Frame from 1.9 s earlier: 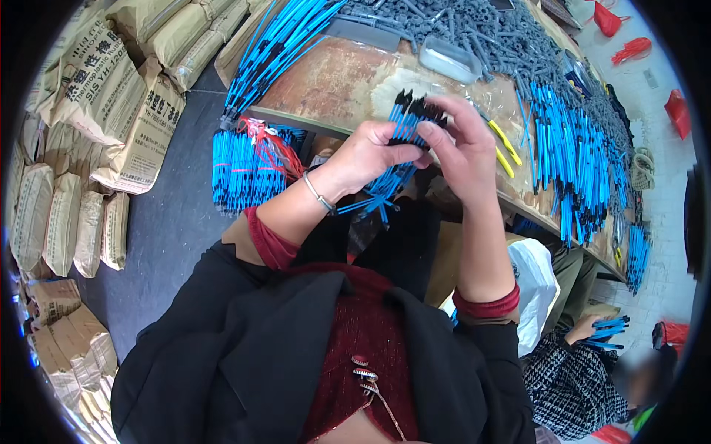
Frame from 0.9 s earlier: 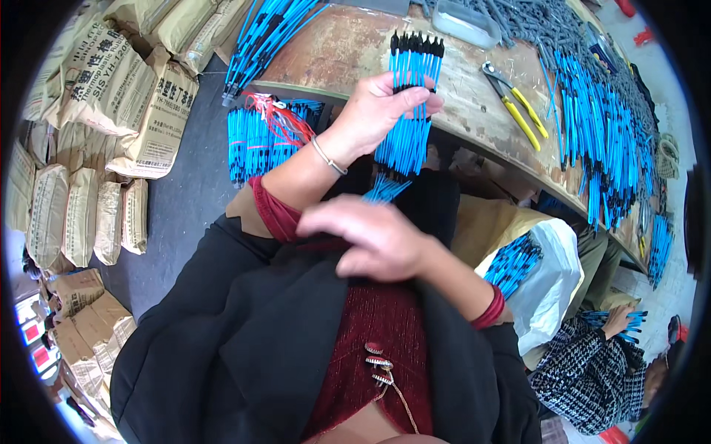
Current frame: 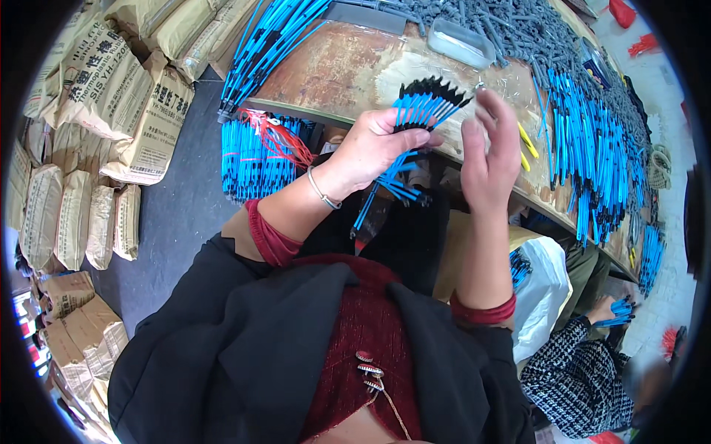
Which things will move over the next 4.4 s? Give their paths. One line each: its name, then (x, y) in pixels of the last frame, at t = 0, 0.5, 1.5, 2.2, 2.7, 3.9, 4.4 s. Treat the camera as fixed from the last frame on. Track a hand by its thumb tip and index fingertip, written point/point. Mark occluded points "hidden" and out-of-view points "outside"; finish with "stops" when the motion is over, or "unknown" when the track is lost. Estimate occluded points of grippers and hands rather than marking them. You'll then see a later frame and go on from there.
bundle of blue and black umbrella ribs: (409, 139) (401, 155) (395, 156) (404, 142) stops
thin metal wire: hidden hidden hidden (456, 96) (448, 93) (443, 84) (438, 82)
left hand: (427, 133)/(435, 120) (415, 154)/(422, 148) (422, 131)/(428, 127) (423, 131)/(428, 125) (421, 132)/(428, 129) (422, 137)/(427, 129) (421, 139)/(427, 130)
right hand: (474, 113)/(482, 93) (468, 54)/(465, 42) (419, 98)/(406, 96) (469, 111)/(468, 101) (464, 105)/(461, 93) (459, 95)/(455, 85) (453, 94)/(448, 86)

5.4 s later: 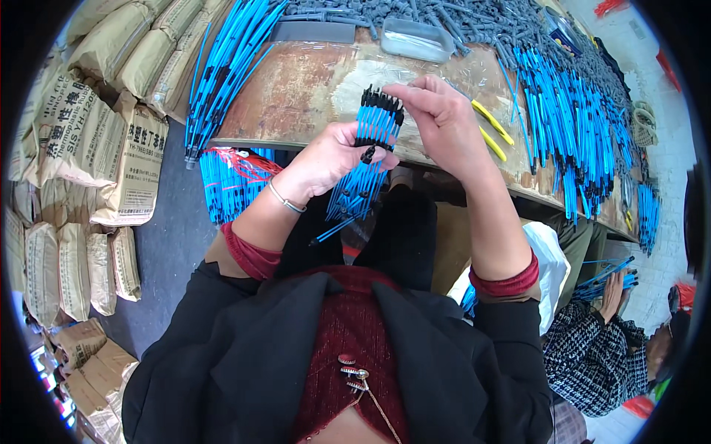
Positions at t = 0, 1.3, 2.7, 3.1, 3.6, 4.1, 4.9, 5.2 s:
bundle of blue and black umbrella ribs: (368, 155) (369, 168) (378, 164) (378, 164) (378, 162) (379, 162) (368, 161) (385, 164)
thin metal wire: (380, 91) (372, 166) (381, 140) (383, 138) (383, 135) (385, 134) (370, 132) (389, 137)
left hand: (384, 151)/(392, 142) (380, 175)/(393, 167) (393, 167)/(404, 155) (393, 167)/(405, 155) (393, 165)/(405, 155) (394, 166)/(405, 155) (389, 167)/(400, 156) (396, 166)/(407, 159)
right hand: (406, 104)/(392, 89) (416, 37)/(422, 37) (448, 146)/(447, 132) (446, 145)/(446, 131) (446, 142)/(444, 128) (444, 142)/(442, 128) (453, 135)/(450, 125) (465, 136)/(458, 123)

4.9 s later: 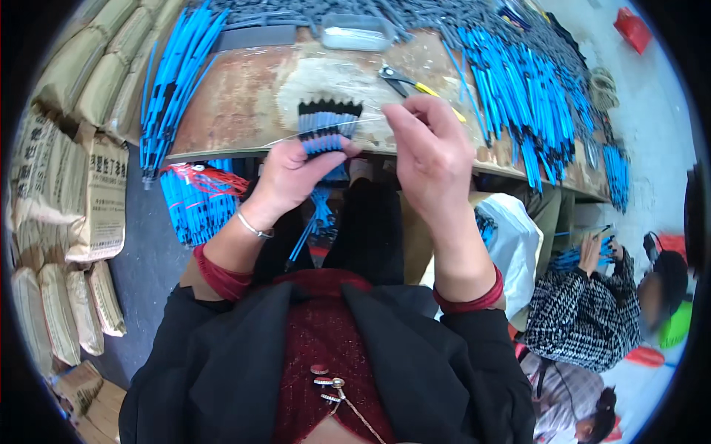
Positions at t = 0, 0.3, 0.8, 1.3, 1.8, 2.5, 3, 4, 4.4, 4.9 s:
bundle of blue and black umbrella ribs: (325, 158) (342, 158) (335, 159) (336, 156) (340, 155) (334, 160) stops
thin metal wire: (324, 129) (344, 131) (339, 129) (337, 126) (341, 130) (334, 128) (330, 132) stops
thin metal wire: hidden hidden hidden hidden hidden (368, 91) (364, 108) (362, 112) (368, 116) (361, 114)
right hand: (405, 120)/(400, 110) (417, 120)/(408, 107) (410, 119)/(403, 104) (412, 114)/(404, 99) (405, 113)/(396, 101) (380, 119)/(374, 98) (380, 125)/(370, 101) (373, 132)/(363, 108) (378, 125)/(366, 104) (375, 130)/(364, 108)

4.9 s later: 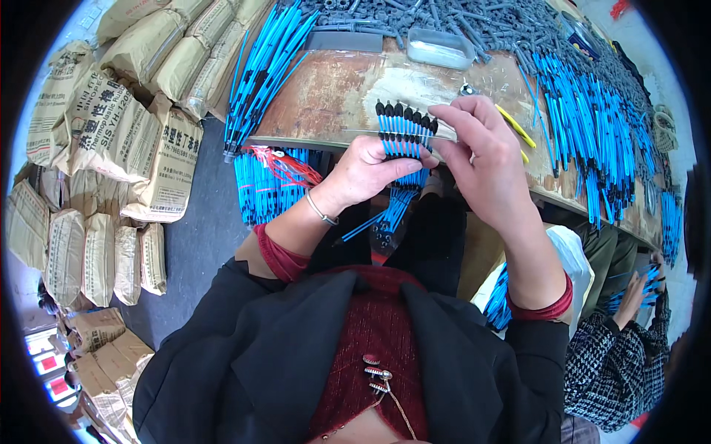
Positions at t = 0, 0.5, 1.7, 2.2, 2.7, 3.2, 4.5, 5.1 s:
bundle of blue and black umbrella ribs: (404, 163) (404, 164) (403, 169) (399, 166) (406, 166) (413, 155) (414, 195) (411, 200)
thin metal wire: (402, 135) (403, 139) (409, 142) (402, 145) (403, 141) (416, 120) (403, 265) (396, 258)
thin metal wire: (435, 119) (446, 124) (435, 123) (423, 122) (413, 113) (425, 96) (425, 220) (419, 208)
left hand: (417, 164)/(429, 159) (419, 169)/(432, 163) (420, 171)/(432, 165) (413, 172)/(426, 165) (418, 168)/(431, 159) (430, 153)/(439, 146) (406, 221)/(422, 208) (400, 218)/(421, 209)
right hand: (447, 136)/(438, 113) (455, 139)/(450, 118) (452, 143)/(435, 117) (444, 139)/(427, 116) (446, 133)/(443, 108) (492, 124)/(496, 95) (448, 44)/(449, 42) (483, 148)/(474, 136)

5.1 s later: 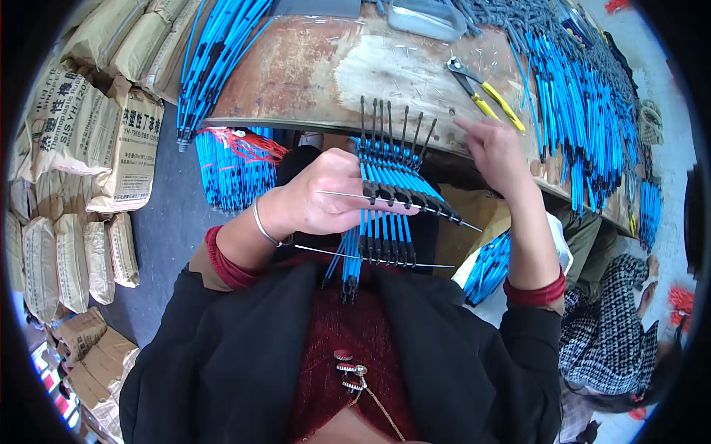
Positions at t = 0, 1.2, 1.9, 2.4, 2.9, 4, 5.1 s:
bundle of blue and black umbrella ribs: (391, 194) (381, 201) (382, 194) (384, 194) (382, 191) (377, 184) (372, 221)
thin metal wire: (375, 260) (367, 266) (369, 260) (367, 256) (366, 249) (361, 239) (359, 296)
thin metal wire: (400, 203) (393, 224) (391, 218) (392, 216) (389, 208) (386, 201) (382, 265)
thin metal wire: (450, 120) (427, 111) (421, 104) (419, 113) (429, 116) (408, 94) (387, 99)
left hand: (378, 214)/(403, 204) (365, 220)/(386, 205) (362, 220)/(381, 206) (361, 220)/(372, 211) (369, 215)/(391, 207) (365, 210)/(395, 205) (360, 245)/(383, 239)
right hand: (468, 131)/(459, 116) (445, 121)/(433, 109) (439, 113)/(426, 100) (443, 119)/(422, 108) (449, 115)/(432, 112) (425, 111)/(398, 98) (415, 125)/(387, 110)

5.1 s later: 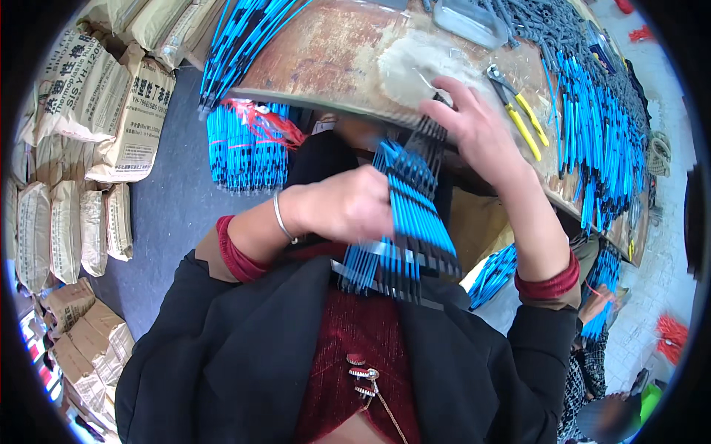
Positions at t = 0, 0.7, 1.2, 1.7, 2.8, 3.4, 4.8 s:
bundle of blue and black umbrella ribs: (407, 211) (374, 237) (398, 214) (389, 217) (379, 212) (381, 206) (390, 194)
thin metal wire: (387, 289) (388, 207) (418, 166) (405, 166) (399, 164) (401, 168) (408, 155)
thin metal wire: (414, 258) (376, 238) (416, 163) (405, 165) (403, 167) (405, 170) (410, 157)
thin metal wire: (434, 90) (426, 138) (419, 170) (407, 170) (402, 168) (404, 172) (409, 158)
left hand: (393, 235)/(418, 231) (381, 254)/(394, 250) (414, 219)/(426, 208) (397, 222)/(410, 197) (400, 188)/(406, 183) (365, 173)/(356, 168) (372, 46)/(391, 23)
right hand: (458, 121)/(433, 101) (381, 226)/(367, 212) (389, 216)/(410, 186) (372, 207)/(413, 175) (364, 198)/(388, 177) (366, 193)/(384, 177) (379, 182)/(394, 170)

